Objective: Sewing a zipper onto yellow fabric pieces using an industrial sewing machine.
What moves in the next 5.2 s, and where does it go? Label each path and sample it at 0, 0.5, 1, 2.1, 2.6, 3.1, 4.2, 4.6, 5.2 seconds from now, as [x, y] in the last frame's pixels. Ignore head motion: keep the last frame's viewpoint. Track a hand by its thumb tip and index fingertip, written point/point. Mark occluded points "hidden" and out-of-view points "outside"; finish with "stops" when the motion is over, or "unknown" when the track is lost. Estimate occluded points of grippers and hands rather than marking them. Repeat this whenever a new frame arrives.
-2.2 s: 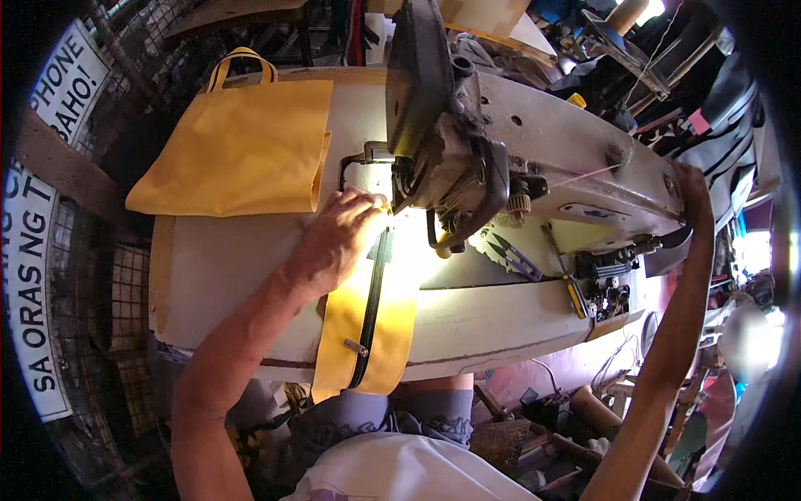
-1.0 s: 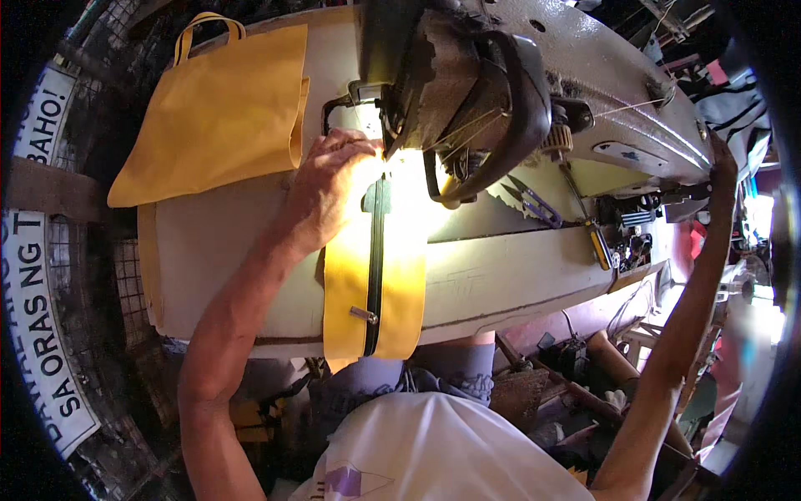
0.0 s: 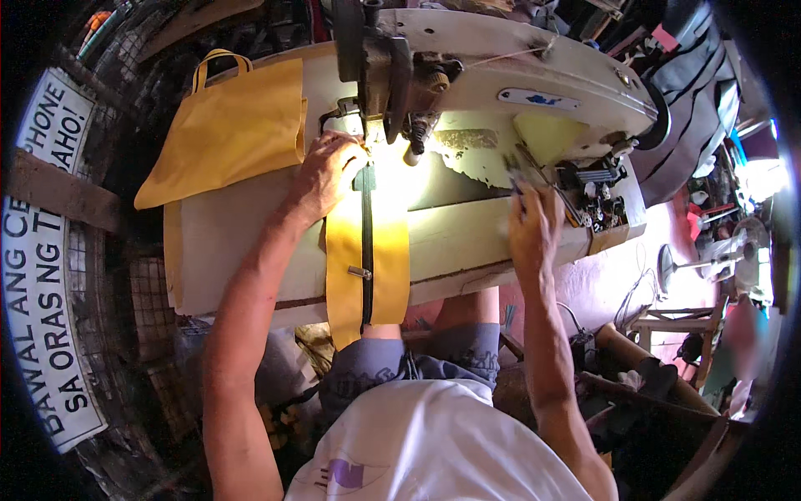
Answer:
yellow fabric strip with black zipper: [367, 244] [366, 244] [455, 149] [455, 146] [458, 144] [456, 143] [449, 144] [455, 146] [461, 155]
black sewing machine handwheel: [658, 116] [658, 116] [658, 116] [658, 116] [658, 116] [658, 116] [661, 111] [667, 124] [676, 127]
left hand: [364, 164]/[363, 157] [358, 166]/[363, 159] [350, 194]/[358, 169] [352, 197]/[366, 177] [350, 192]/[367, 172] [356, 189]/[368, 172] [357, 181]/[365, 163] [354, 170]/[362, 151] [356, 172]/[363, 127]
right hand: [519, 196]/[524, 182] [395, 345]/[393, 322] [541, 160]/[539, 127] [399, 194]/[396, 182] [397, 197]/[399, 185] [400, 196]/[384, 170] [638, 69]/[633, 52] [645, 84]/[636, 60] [678, 106]/[670, 83]

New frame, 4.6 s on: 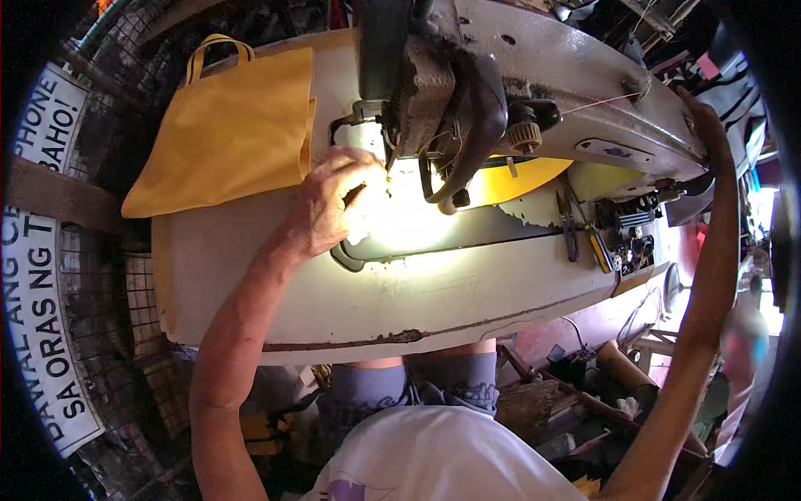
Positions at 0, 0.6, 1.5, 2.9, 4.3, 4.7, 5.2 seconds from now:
yellow fabric strip with black zipper: [491, 173] [498, 186] [485, 166] [489, 134] [387, 176] [378, 185] [402, 165]
black sewing machine handwheel: [703, 160] [711, 164] [700, 155] [711, 182] hidden [706, 186] [712, 171]
left hand: [369, 191]/[379, 169] [371, 192]/[383, 141] [379, 185]/[384, 156] [377, 194]/[363, 174] [367, 222]/[388, 188] [372, 209]/[381, 189] [373, 208]/[385, 186]
right hand: [687, 114]/[681, 87] [716, 142]/[711, 117] [705, 139]/[706, 126] [431, 202]/[431, 183] unknown

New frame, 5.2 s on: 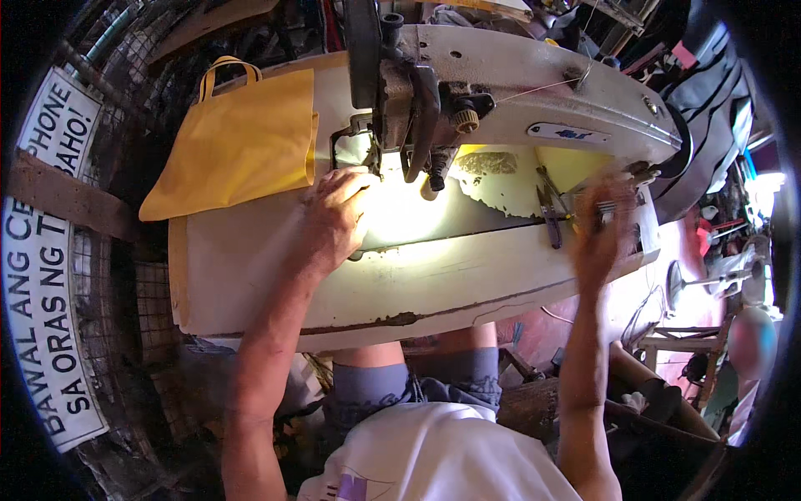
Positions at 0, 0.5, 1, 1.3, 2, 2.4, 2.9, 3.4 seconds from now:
yellow fabric strip with black zipper: [394, 169] [397, 176] [394, 171] [396, 171] [388, 174] [390, 167] [382, 173] [376, 173]
right hand: [589, 198]/[598, 179] [398, 239]/[389, 211] [399, 246]/[398, 213] [390, 258]/[390, 224] [388, 248]/[396, 202] [447, 222]/[464, 192] [669, 82]/[674, 78] [660, 85]/[660, 93]

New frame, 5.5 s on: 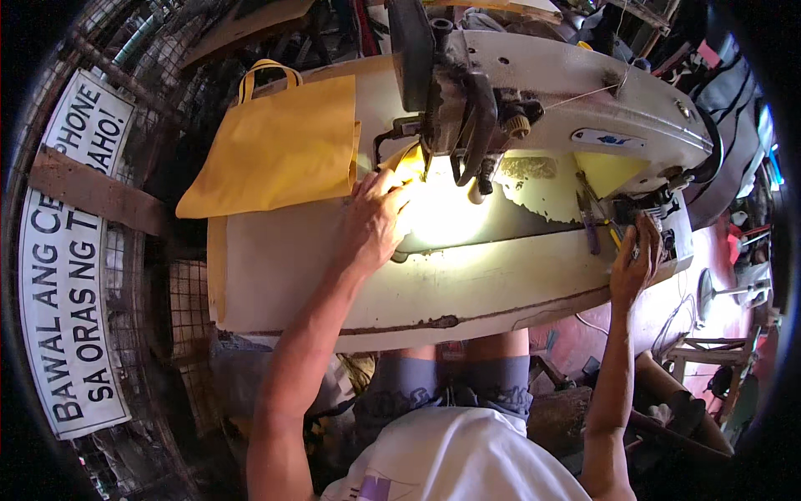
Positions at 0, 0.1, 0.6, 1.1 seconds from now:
right hand: [636, 229]/[643, 212] [634, 228]/[640, 213] [647, 222]/[663, 204] [707, 139]/[711, 123]

